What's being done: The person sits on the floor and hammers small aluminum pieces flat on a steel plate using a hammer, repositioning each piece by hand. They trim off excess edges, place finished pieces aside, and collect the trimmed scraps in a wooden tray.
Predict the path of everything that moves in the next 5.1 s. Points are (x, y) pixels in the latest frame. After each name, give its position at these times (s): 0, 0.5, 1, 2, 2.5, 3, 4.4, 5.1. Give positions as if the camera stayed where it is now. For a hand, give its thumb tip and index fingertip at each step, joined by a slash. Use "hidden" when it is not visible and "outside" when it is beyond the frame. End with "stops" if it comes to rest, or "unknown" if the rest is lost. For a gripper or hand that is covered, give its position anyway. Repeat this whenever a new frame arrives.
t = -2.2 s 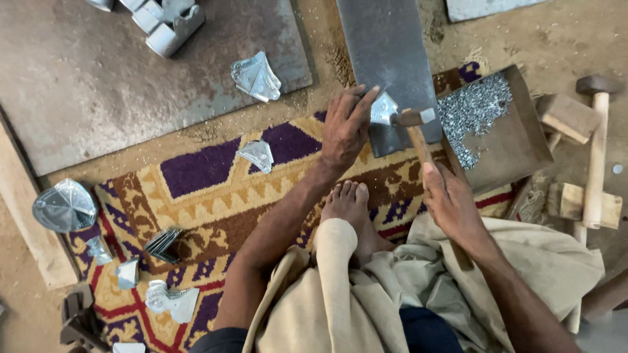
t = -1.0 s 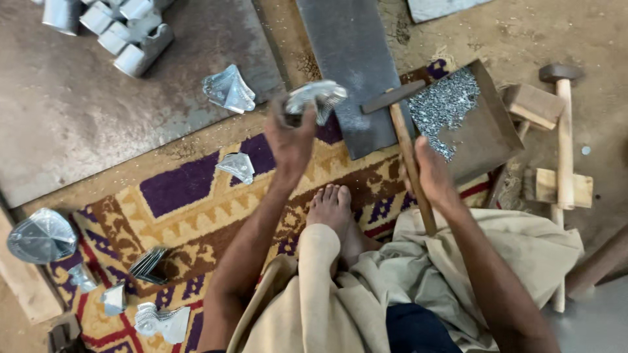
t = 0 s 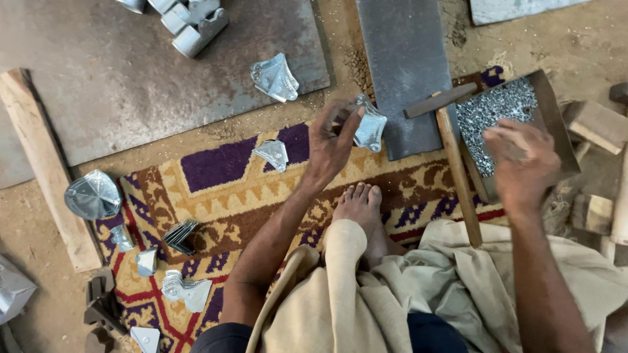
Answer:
wooden-handled cross-peen hammer: (451, 149) (451, 149) (470, 162) (450, 169) (462, 164) (446, 167) (445, 152) (445, 152)
embossed silver corner piece: (367, 126) (370, 106) (403, 101) (405, 108) (400, 102) (398, 104) (270, 76) (270, 76)
embossed silver corner piece: (272, 154) (272, 154) (272, 154) (272, 154) (272, 154) (272, 154) (317, 151) (313, 157)
left hand: (362, 114)/(360, 102) (359, 107)/(359, 108) (393, 99)/(390, 88) (393, 108)/(397, 89) (387, 106)/(391, 90) (386, 103)/(386, 88) (326, 140)/(307, 122) (330, 158)/(286, 130)
right hand: (492, 139)/(496, 134) (419, 153)/(455, 128) (471, 187)/(462, 206) (452, 192)/(451, 202) (454, 192)/(455, 208) (445, 189)/(440, 207) (497, 149)/(508, 151) (449, 127)/(487, 101)

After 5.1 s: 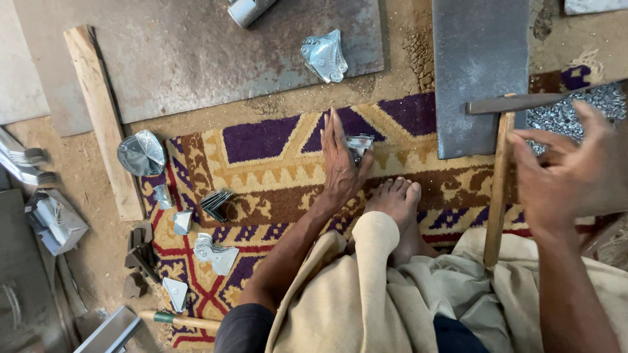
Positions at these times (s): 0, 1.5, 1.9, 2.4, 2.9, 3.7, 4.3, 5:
wooden-handled cross-peen hammer: (502, 159) (551, 183) (540, 180) (608, 202) (529, 157) (532, 119) stops
embossed silver corner piece: (359, 146) (463, 106) (464, 108) (460, 100) (405, 81) (414, 103) stops
left hand: (375, 149)/(335, 115) (451, 99)/(457, 84) (449, 102)/(460, 82) (445, 93)/(457, 71) (408, 80)/(394, 66) (405, 98)/(404, 94) (405, 94)/(402, 92) (404, 98)/(402, 99)
right hand: (517, 133)/(572, 110) (537, 217)/(514, 227) (515, 201)/(516, 205) (526, 201)/(526, 210) (527, 155)/(510, 170) (577, 139)/(604, 126) (469, 135)/(488, 103) (467, 136)/(472, 117)

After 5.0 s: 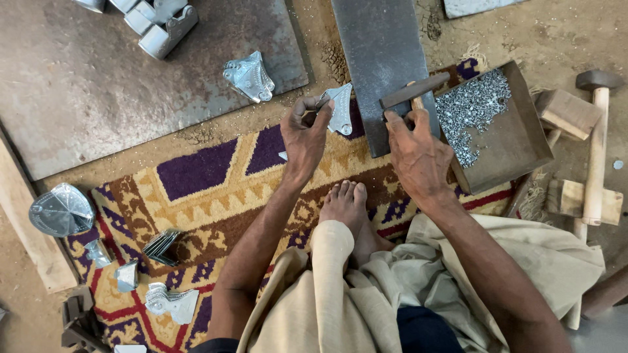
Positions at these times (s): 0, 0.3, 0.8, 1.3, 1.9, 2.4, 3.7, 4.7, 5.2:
wooden-handled cross-peen hammer: (418, 104) (418, 104) (418, 104) (418, 104) (442, 154) (442, 165) (455, 140) (416, 137) (418, 140)
embossed silver corner piece: (338, 109) (338, 110) (337, 110) (343, 99) (375, 95) (377, 101) (373, 90) (244, 74) (244, 74)
left hand: (329, 105)/(328, 106) (329, 106)/(328, 107) (328, 105)/(326, 110) (333, 100)/(335, 99) (364, 94)/(359, 78) (367, 99)/(368, 82) (361, 89)/(365, 70) (242, 71)/(196, 65) (315, 155)/(274, 129)
right hand: (390, 131)/(390, 113) (382, 125)/(387, 111) (389, 120)/(394, 113) (394, 141)/(433, 111) (439, 179)/(437, 195) (443, 186)/(439, 165) (457, 189)/(445, 209) (433, 158)/(419, 181) (460, 130)/(464, 131)

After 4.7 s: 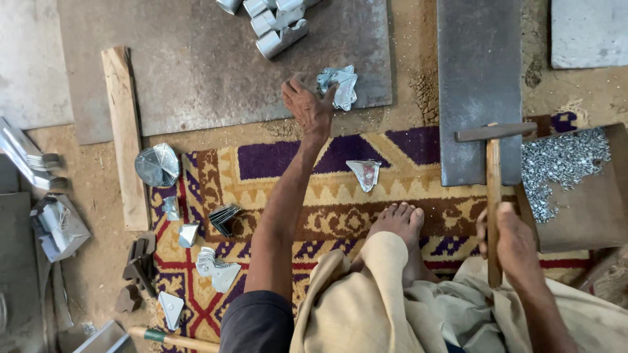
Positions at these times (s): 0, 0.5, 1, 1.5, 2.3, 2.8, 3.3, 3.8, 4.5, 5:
wooden-handled cross-peen hammer: (494, 181) (494, 185) (494, 185) (494, 185) (530, 206) (539, 224) (522, 210) (502, 201) stops
embossed silver corner piece: (365, 174) (365, 174) (376, 169) (382, 155) (467, 143) (476, 151) (474, 147) (475, 142) (430, 141) (437, 139)
left hand: (337, 85)/(300, 73) (383, 175)/(351, 142) (387, 168)/(358, 140) (373, 147)/(375, 139) (451, 133)/(452, 120) (453, 140)/(459, 128) (451, 140)/(460, 125) (449, 138)/(459, 121) (407, 135)/(408, 128) (414, 132)/(414, 125)
right hand: (507, 207)/(484, 226) (542, 186)/(547, 188) (574, 200)/(599, 189) (491, 168)/(522, 141) (519, 227)/(509, 246) (535, 254)/(515, 267) (497, 233)/(509, 231) (502, 231)/(504, 239) (551, 158)/(559, 156) (546, 173)/(609, 162)

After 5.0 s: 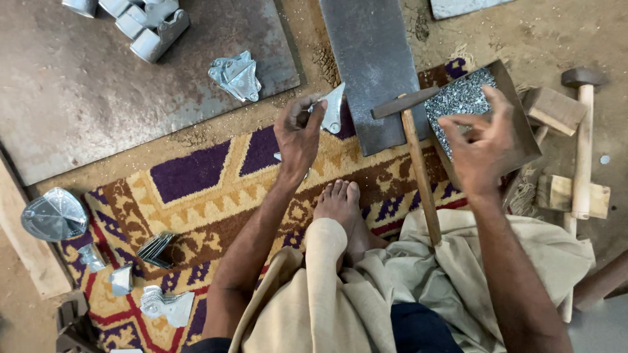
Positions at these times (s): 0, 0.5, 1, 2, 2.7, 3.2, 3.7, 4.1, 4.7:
wooden-handled cross-peen hammer: (415, 154) (415, 146) (433, 157) (417, 155) (422, 154) (417, 146) (412, 135) (414, 143) (414, 143)
embossed silver corner piece: (331, 108) (347, 98) (372, 104) (372, 106) (367, 95) (366, 93) (238, 71) (229, 69) (232, 72)
embossed silver corner piece: (278, 157) (278, 157) (278, 157) (278, 157) (278, 157) (278, 157) (278, 157) (278, 157) (302, 146)
left hand: (321, 106)/(319, 99) (335, 97)/(336, 92) (360, 101)/(357, 87) (362, 107)/(363, 92) (354, 98)/(356, 82) (351, 92)/(354, 75) (240, 66)/(222, 70) (229, 62)/(178, 45) (290, 143)/(289, 140)
right hand: (443, 117)/(487, 94) (405, 160)/(441, 143) (435, 178)/(429, 199) (424, 183)/(424, 188) (414, 182)/(416, 187) (423, 172)/(428, 189) (414, 151)/(409, 169) (441, 140)/(437, 148) (465, 109)/(467, 105)

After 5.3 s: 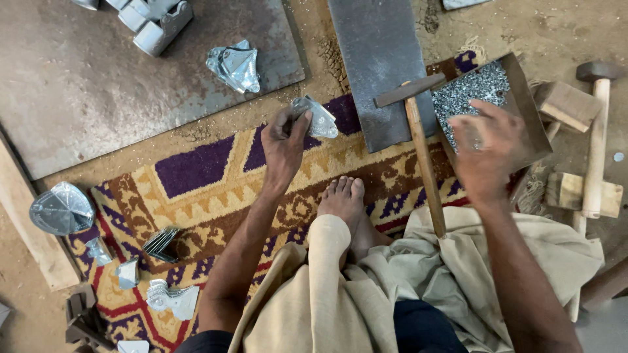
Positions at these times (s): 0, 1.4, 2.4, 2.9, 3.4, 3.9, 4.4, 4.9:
wooden-handled cross-peen hammer: (419, 140) (457, 163) (419, 147) (488, 144) (425, 138) stops
embossed silver corner piece: (316, 117) (376, 101) (376, 101) (371, 95) (361, 85) (344, 117) (346, 122) (341, 115)
left hand: (307, 117)/(307, 112) (366, 94)/(364, 88) (365, 96)/(364, 90) (360, 94)/(361, 73) (346, 89)/(340, 80) (341, 106)/(337, 100) (339, 106)/(337, 99) (332, 105)/(331, 99)
right hand: (452, 125)/(457, 126) (458, 191)/(450, 206) (427, 178)/(431, 194) (471, 184)/(460, 187) (428, 162)/(419, 187) (459, 130)/(458, 125) (469, 136)/(476, 135) (445, 123)/(479, 94)

